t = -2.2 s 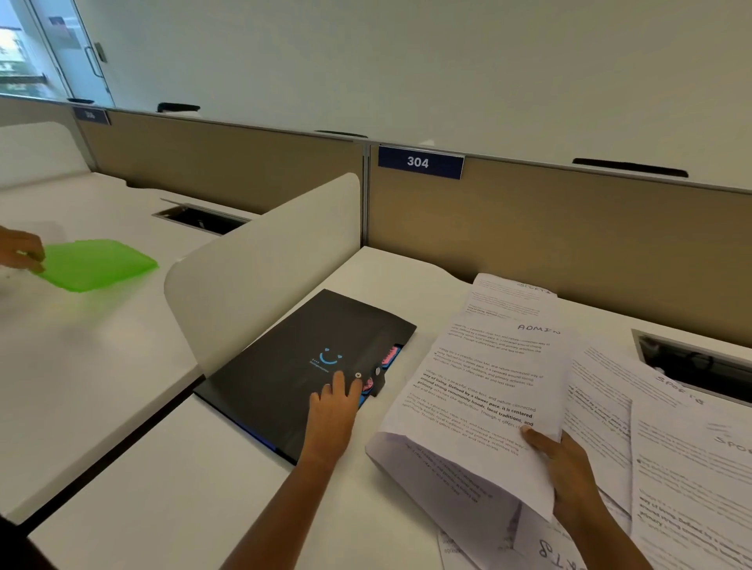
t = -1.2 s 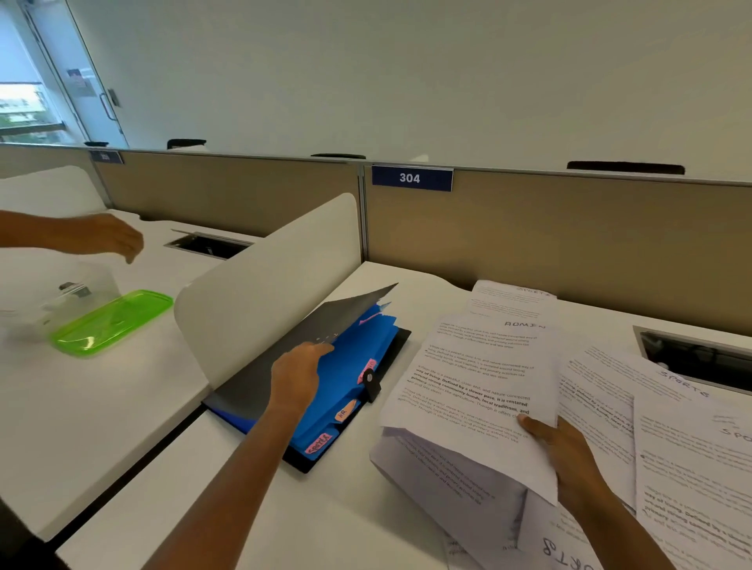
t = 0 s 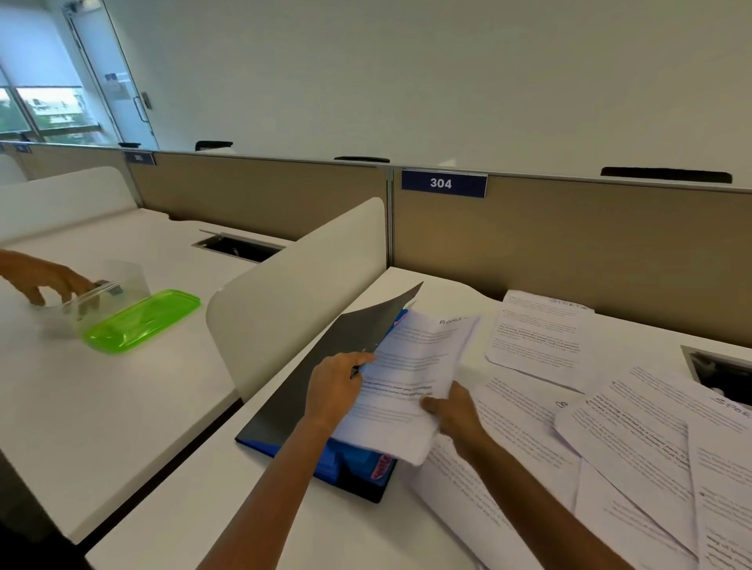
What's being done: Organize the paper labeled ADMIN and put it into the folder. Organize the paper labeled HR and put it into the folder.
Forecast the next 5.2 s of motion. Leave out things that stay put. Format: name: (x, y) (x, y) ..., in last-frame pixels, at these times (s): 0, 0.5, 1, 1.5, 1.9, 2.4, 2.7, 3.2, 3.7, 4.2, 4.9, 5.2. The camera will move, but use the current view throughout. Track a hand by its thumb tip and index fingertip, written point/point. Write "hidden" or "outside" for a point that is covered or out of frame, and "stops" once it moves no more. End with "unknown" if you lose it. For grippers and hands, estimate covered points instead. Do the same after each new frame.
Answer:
black smiley-face folder: (323, 394) (334, 400) (339, 400) (345, 392) (341, 382) stops
papers labeled ADMIN: (399, 382) (384, 386) (362, 455) hidden hidden hidden hidden hidden hidden hidden hidden hidden
sheet labeled HR: outside outside outside outside outside outside outside outside outside (546, 542) (569, 521) (560, 513)
sheet labeled SPORTS: (505, 452) (505, 452) (505, 452) (505, 452) (505, 452) (505, 452) (504, 470) (520, 471) (530, 469) (607, 485) (658, 483) (672, 522)
sheet labeled SPORTS: (629, 529) (629, 529) (629, 529) (629, 529) (629, 529) (629, 529) (629, 529) (674, 558) outside stops
left hand: (358, 368)/(371, 348) (368, 375)/(378, 358) (378, 387)/(386, 374) (383, 464)/(395, 440) (391, 452)/(397, 432) (444, 455)/(427, 425) (524, 500)/(493, 459) (492, 484)/(437, 424) (481, 461)/(450, 430) (578, 521)/(560, 521) (527, 487)/(483, 447) (504, 470)/(497, 472)
right hand: (423, 405)/(425, 383) (365, 395)/(361, 394) (369, 399)/(362, 400) (434, 416)/(436, 393) (464, 442)/(452, 424) (507, 493)/(491, 500) (543, 512)/(526, 528) outside/(649, 521) (580, 548)/(569, 491) (564, 562)/(581, 488) (675, 515)/(675, 510) (629, 542)/(637, 498)

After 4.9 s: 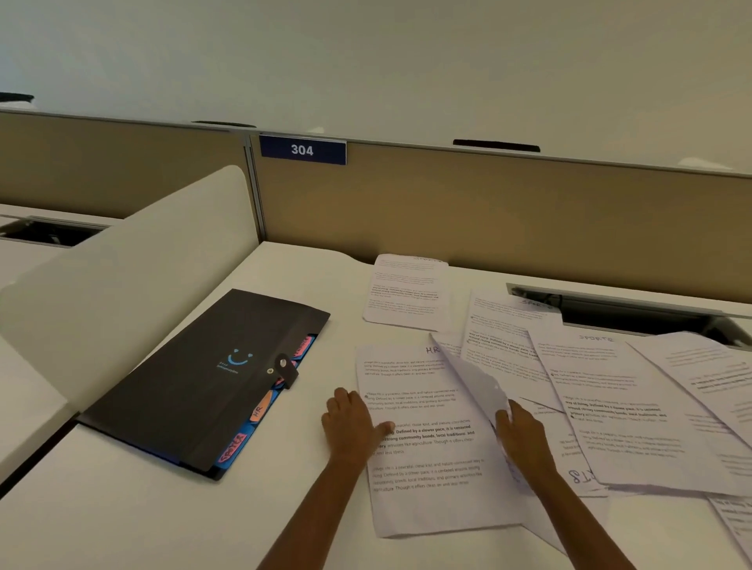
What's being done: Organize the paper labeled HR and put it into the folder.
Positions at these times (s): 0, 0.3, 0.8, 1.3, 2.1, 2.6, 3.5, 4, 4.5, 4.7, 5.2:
sheet labeled HR: (429, 437) (420, 432) (371, 348) (423, 375) (405, 402) (393, 391) (449, 396) (473, 396) (490, 384) (521, 398) (527, 401)
sheet labeled HR: hidden hidden hidden hidden (686, 435) (660, 425) (669, 398) (725, 372) (690, 385) (700, 413) (668, 569)
sheet labeled SPORTS: (482, 388) (490, 414) (511, 420) (593, 480) stops
sheet labeled SPORTS: (617, 405) (617, 405) (617, 405) (653, 408) (712, 417) outside stops
left hand: (393, 419)/(358, 396) (374, 410)/(369, 414) (343, 328)/(336, 334) (390, 360)/(381, 365) (393, 414)/(384, 419) (401, 436)/(391, 432) (443, 425)/(435, 420) (465, 416)/(463, 408) (496, 408)/(488, 398) (514, 408)/(518, 397) (521, 398)/(525, 386)
right hand: (495, 409)/(497, 405) (463, 437)/(474, 404) (491, 445)/(474, 432) (578, 458)/(588, 431) (510, 449)/(501, 414) (642, 443)/(656, 422) (681, 423)/(669, 428) outside outside/(749, 431) (716, 448)/(708, 450) (713, 440)/(660, 446)

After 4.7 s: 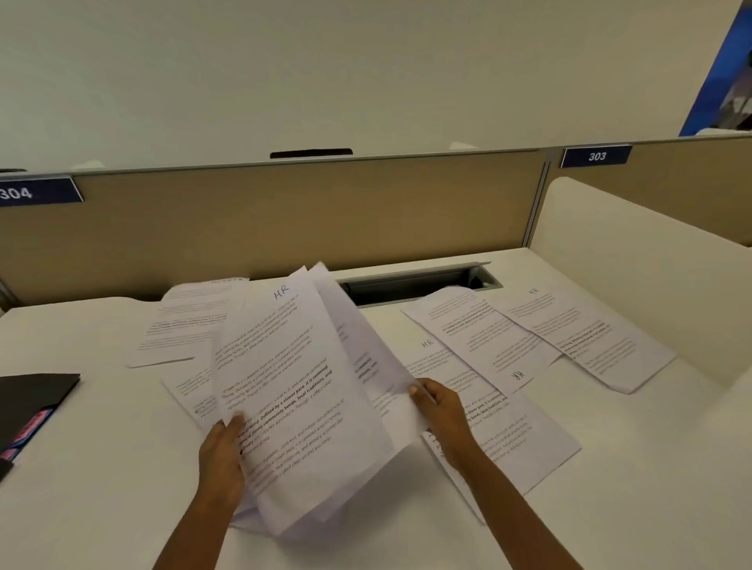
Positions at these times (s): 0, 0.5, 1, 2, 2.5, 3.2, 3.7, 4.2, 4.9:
sheet labeled HR: (296, 394) (287, 398) (319, 402) (337, 407) (295, 383) hidden hidden hidden hidden
sheet labeled HR: (370, 364) (325, 519) hidden hidden hidden hidden hidden hidden hidden
sheet labeled HR: (493, 423) (493, 423) (493, 423) (382, 340) (369, 396) (380, 422) (376, 409) (356, 397) (358, 406)
sheet labeled HR: (479, 335) (479, 335) (479, 335) (479, 335) (479, 335) (479, 335) (479, 332) (465, 345) (457, 368)
left hand: (244, 413)/(249, 401) (238, 403)/(242, 389) (288, 399)/(289, 388) (308, 402)/(305, 393) (315, 405)/(331, 408) (331, 408)/(334, 399) (331, 403)/(328, 390) (313, 399)/(312, 384) (311, 401)/(312, 386)
right hand: (410, 386)/(401, 390) (378, 384)/(368, 400) (393, 416)/(399, 384) (382, 373)/(379, 368) (333, 383)/(338, 385) (425, 376)/(423, 374) (504, 384)/(505, 360) (469, 415)/(478, 425) (487, 408)/(527, 386)

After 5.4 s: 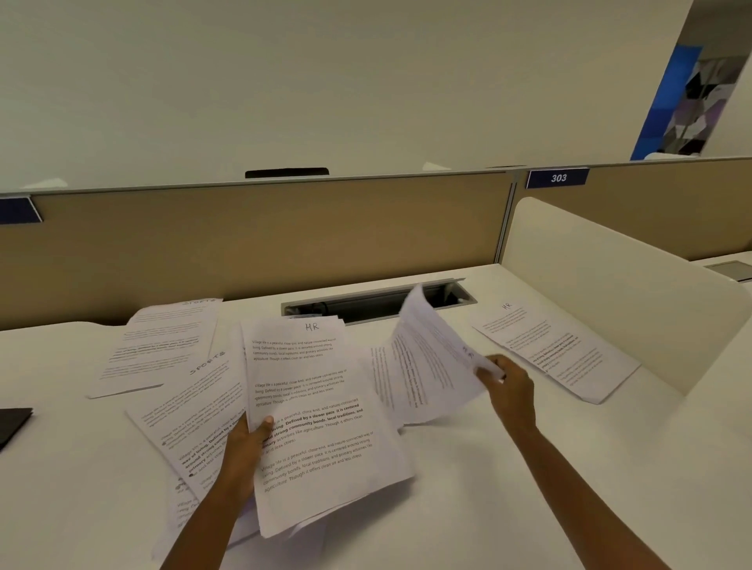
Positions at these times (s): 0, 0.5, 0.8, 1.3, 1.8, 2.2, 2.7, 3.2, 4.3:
sheet labeled HR: (323, 423) (334, 434) hidden hidden hidden hidden hidden hidden hidden
sheet labeled HR: (429, 364) (425, 323) (395, 406) (387, 437) (389, 428) (401, 415) (401, 404) (402, 408) (389, 458)
sheet labeled HR: (555, 347) (555, 347) (555, 347) (555, 347) (555, 347) (555, 347) (555, 347) (548, 337) (414, 360)
left hand: (274, 418)/(273, 402) (294, 417)/(297, 405) (330, 419)/(326, 432) (334, 433)/(343, 433) (340, 404)/(344, 417) (353, 410)/(348, 397) (356, 406)/(351, 398) (355, 408)/(352, 396) (354, 406)/(354, 391)
right hand: (479, 370)/(480, 368) (479, 223)/(478, 223) (437, 266)/(437, 278) (440, 326)/(448, 324) (414, 406)/(411, 400) (449, 378)/(449, 397) (526, 386)/(545, 377) (556, 403)/(563, 383) (408, 436)/(399, 433)

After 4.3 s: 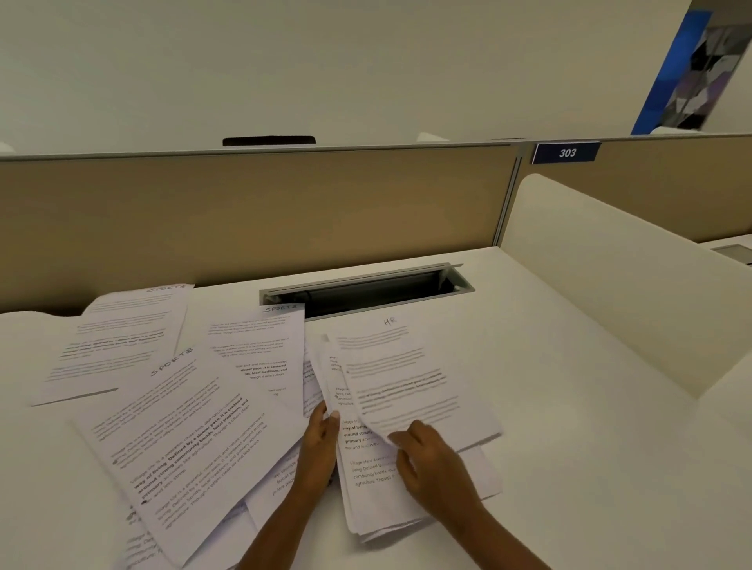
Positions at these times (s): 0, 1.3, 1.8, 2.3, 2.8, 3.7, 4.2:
sheet labeled HR: (409, 388) (418, 439) (426, 447) (415, 433) (435, 400) (457, 385) (458, 395)
sheet labeled SPORTS: (129, 562) (129, 562) (129, 562) (129, 562) (129, 562) (194, 545) (173, 556)
sheet labeled SPORTS: (188, 444) (188, 444) (140, 458) outside stops
sheet labeled SPORTS: hidden (262, 517) (262, 517) (262, 517) (274, 463) (250, 520) (250, 520)
left hand: (338, 415)/(339, 397) (314, 423)/(296, 390) (188, 521)/(202, 472) (202, 514)/(219, 449) (240, 461)/(241, 444) (329, 489)/(274, 430) (295, 482)/(296, 423)
right hand: (399, 453)/(389, 447) (463, 428)/(461, 418) (469, 436)/(470, 420) (464, 420)/(467, 404) (481, 401)/(482, 387) (494, 391)/(495, 378) (493, 396)/(495, 384)

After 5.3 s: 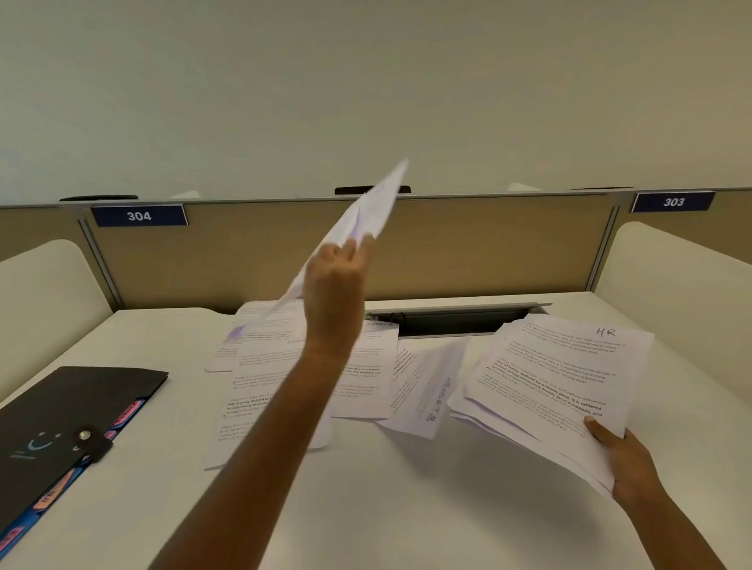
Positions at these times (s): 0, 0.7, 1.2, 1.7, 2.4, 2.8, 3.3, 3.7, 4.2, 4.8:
sheet labeled HR: (558, 388) (529, 381) (494, 414) (488, 415) (490, 412) (470, 439) (462, 433) (454, 428) (520, 423) (517, 422)
sheet labeled HR: (353, 235) (391, 399) (385, 398) (391, 388) (435, 396) (418, 423) (412, 425) (405, 427) (419, 412) (426, 426)
sheet labeled SPORTS: (335, 253) (323, 401) (312, 392) (313, 390) (357, 416) (332, 433) (327, 431) (325, 430) (297, 392) (299, 405)
left hand: (339, 279)/(359, 241) (395, 493)/(399, 449) (368, 457)/(354, 451) (362, 472)/(368, 453) (460, 422)/(452, 414) (425, 446)/(408, 423) (438, 470)/(428, 469) (393, 511)/(383, 471) (332, 431)/(334, 403) (381, 412)/(385, 405)
right hand: (588, 419)/(592, 413) (553, 406)/(560, 403) (533, 436)/(535, 427) (527, 441)/(527, 432) (487, 442)/(484, 432) (464, 459)/(461, 453) (432, 466)/(439, 454) (432, 471)/(434, 458) (494, 455)/(491, 448) (488, 454)/(485, 447)

